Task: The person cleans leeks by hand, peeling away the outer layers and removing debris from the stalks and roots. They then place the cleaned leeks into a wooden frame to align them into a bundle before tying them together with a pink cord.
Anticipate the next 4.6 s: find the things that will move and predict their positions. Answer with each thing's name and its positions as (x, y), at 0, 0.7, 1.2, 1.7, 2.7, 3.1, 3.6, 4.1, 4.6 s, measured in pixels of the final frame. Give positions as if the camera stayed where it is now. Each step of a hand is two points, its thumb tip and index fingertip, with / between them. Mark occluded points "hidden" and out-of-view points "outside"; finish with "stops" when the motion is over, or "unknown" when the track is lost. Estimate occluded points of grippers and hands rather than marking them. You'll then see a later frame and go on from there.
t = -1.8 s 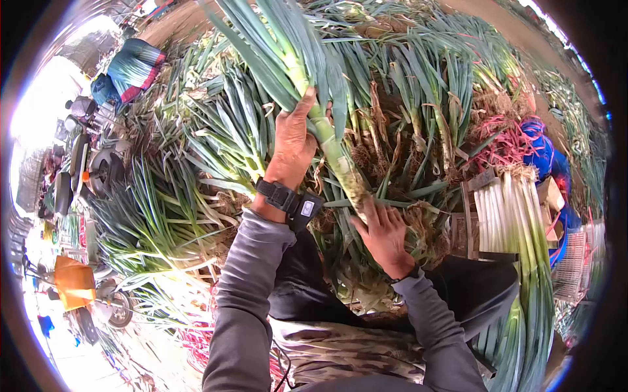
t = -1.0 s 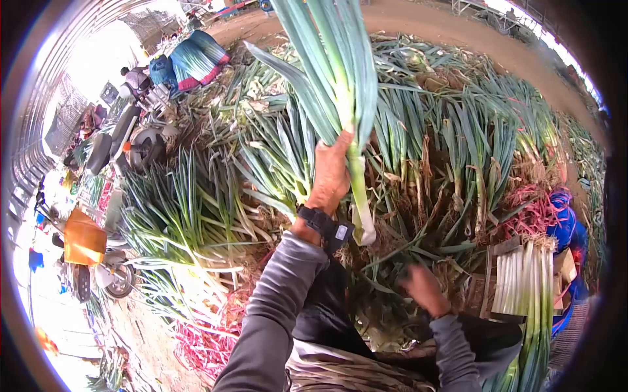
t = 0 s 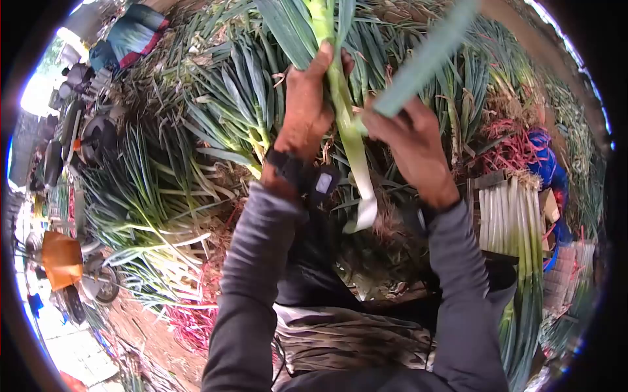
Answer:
leek with green leaves and white stalk: (335, 69) (378, 88) (339, 69) (282, 90) (279, 84) (323, 67) (314, 73) (272, 92) (293, 95)
left hand: (324, 45)/(334, 45) (367, 55)/(373, 59) (334, 46)/(337, 50) (268, 73)/(276, 76) (256, 67)/(268, 67) (308, 45)/(308, 45) (296, 40)/(309, 41) (238, 72)/(248, 73) (270, 78)/(260, 71)
right hand: (369, 115)/(370, 101) (370, 125)/(384, 100) (422, 154)/(410, 150) (373, 219)/(381, 218) (394, 231)/(398, 228) (425, 167)/(425, 153) (441, 202)/(438, 184) (507, 262)/(509, 239) (379, 203)/(383, 166)

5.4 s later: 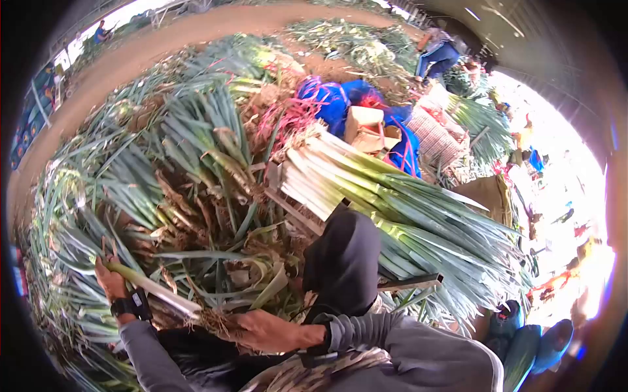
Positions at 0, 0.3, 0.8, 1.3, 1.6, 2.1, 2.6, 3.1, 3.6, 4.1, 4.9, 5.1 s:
leek with green leaves and white stalk: (126, 271) (133, 268) (101, 274) (90, 247) (152, 210) (393, 68) (396, 201) (397, 215) (374, 213) (376, 217) (379, 213) (379, 213)
left hand: (101, 255)/(103, 253) (112, 253)/(101, 243) (91, 277)/(90, 284) (73, 263)/(77, 251) (122, 230)/(137, 215) (181, 214)/(189, 205) (235, 195)/(235, 195) (315, 177)/(316, 173) (314, 178)/(312, 171) (340, 167)/(336, 164) stops
right hand: (229, 340)/(216, 327) (298, 344)/(278, 332) (310, 197)/(286, 197) (190, 299)/(191, 292) (170, 221)/(164, 230) (391, 72)/(386, 72) (404, 205)/(408, 194) (398, 214)/(402, 203) (373, 207)/(379, 198) (387, 205)/(389, 189) (427, 251)/(415, 241) (432, 268)/(430, 263)

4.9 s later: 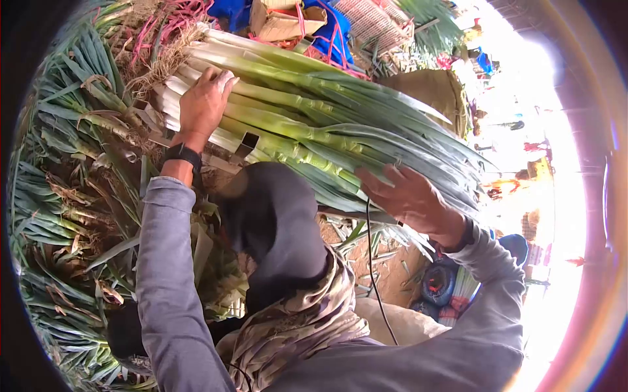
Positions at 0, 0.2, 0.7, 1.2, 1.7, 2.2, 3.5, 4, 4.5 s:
leek with green leaves and white stalk: hidden hidden hidden hidden (40, 288) (53, 232) (87, 319) hidden hidden
left hand: (234, 80)/(230, 74) (230, 79)/(226, 75) (229, 79)/(226, 77) (217, 80)/(214, 80) (54, 201)/(61, 192) unknown
right hand: (386, 200)/(368, 186) (393, 222)/(390, 215) (365, 228)/(345, 211) (308, 133)/(303, 128) (94, 283)/(105, 254) (87, 229)/(92, 219) (148, 333)/(151, 329) (163, 377)/(157, 365) (81, 383)/(77, 372)

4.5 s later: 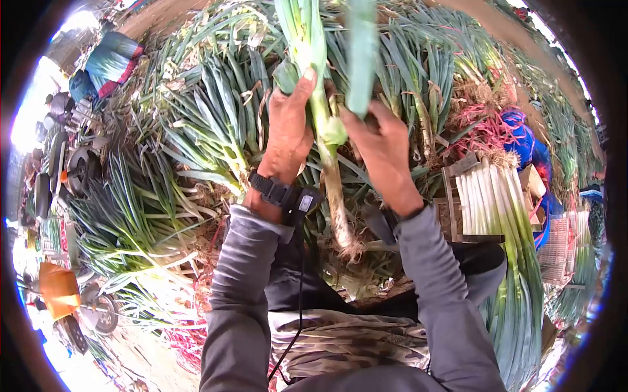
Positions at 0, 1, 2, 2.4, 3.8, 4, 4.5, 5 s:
leek with green leaves and white stalk: (317, 93) (317, 100) (286, 115) (256, 98) (255, 99) (247, 102) (245, 93) (224, 121)
left hand: (311, 74)/(315, 69) (289, 71)/(293, 63) (261, 78)/(273, 81) (225, 69)/(248, 66) (226, 66)/(234, 71) (217, 72)/(225, 77) (216, 80)/(227, 79) (197, 101)/(193, 111)
right hand: (341, 119)/(345, 119) (323, 119)/(329, 107) (387, 273)/(381, 260) (399, 222)/(398, 214) (342, 202)/(336, 194) (359, 217)/(356, 207) (345, 190)/(349, 167) (421, 257)/(417, 261)

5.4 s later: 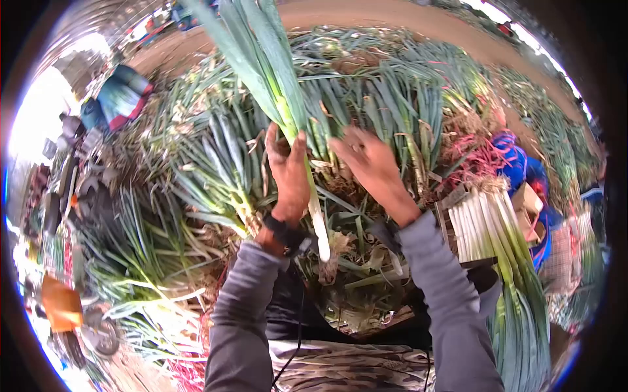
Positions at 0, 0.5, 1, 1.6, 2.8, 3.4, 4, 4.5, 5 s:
leek with green leaves and white stalk: (296, 142) (298, 142) (346, 157) (264, 137) (591, 200) (526, 280) (516, 273) stops
left hand: (304, 135)/(281, 122) (297, 135)/(302, 128) (350, 150)/(357, 156) (250, 113)/(253, 117) (403, 162)/(394, 161) (497, 218)/(500, 209) (495, 208)/(499, 193) (497, 207)/(502, 198) (501, 223)/(498, 219)
right hand: (333, 146)/(342, 143) (373, 148)/(372, 156) (369, 129)/(368, 121) (406, 175)/(403, 176) (587, 208)/(594, 200) (528, 289)/(532, 282) (518, 280)/(524, 274) (516, 275)/(520, 270) (515, 283)/(520, 267)

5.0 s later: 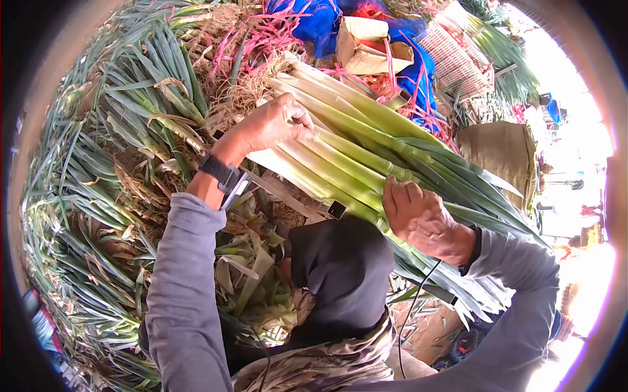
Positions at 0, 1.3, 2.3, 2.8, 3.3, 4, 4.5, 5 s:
leek with green leaves and white stalk: (391, 171) (393, 186) (396, 187) hidden hidden hidden hidden hidden
leek with dry brown outer skin: hidden hidden hidden hidden (110, 188) (110, 188) (113, 192) (110, 268)
left hand: (310, 131)/(302, 129) (320, 124)/(318, 119) (320, 122)/(318, 117) (319, 129)/(313, 123) (222, 142)/(225, 134) (92, 353)/(91, 342) (93, 356)/(96, 349) (91, 354)/(89, 343)
right hand: (404, 208)/(394, 181) (399, 192)/(411, 188) (434, 339)/(438, 329) (390, 202)/(390, 184) (360, 240)/(357, 213) (134, 215)/(139, 209) (137, 216)/(146, 210) (146, 301)/(140, 293)

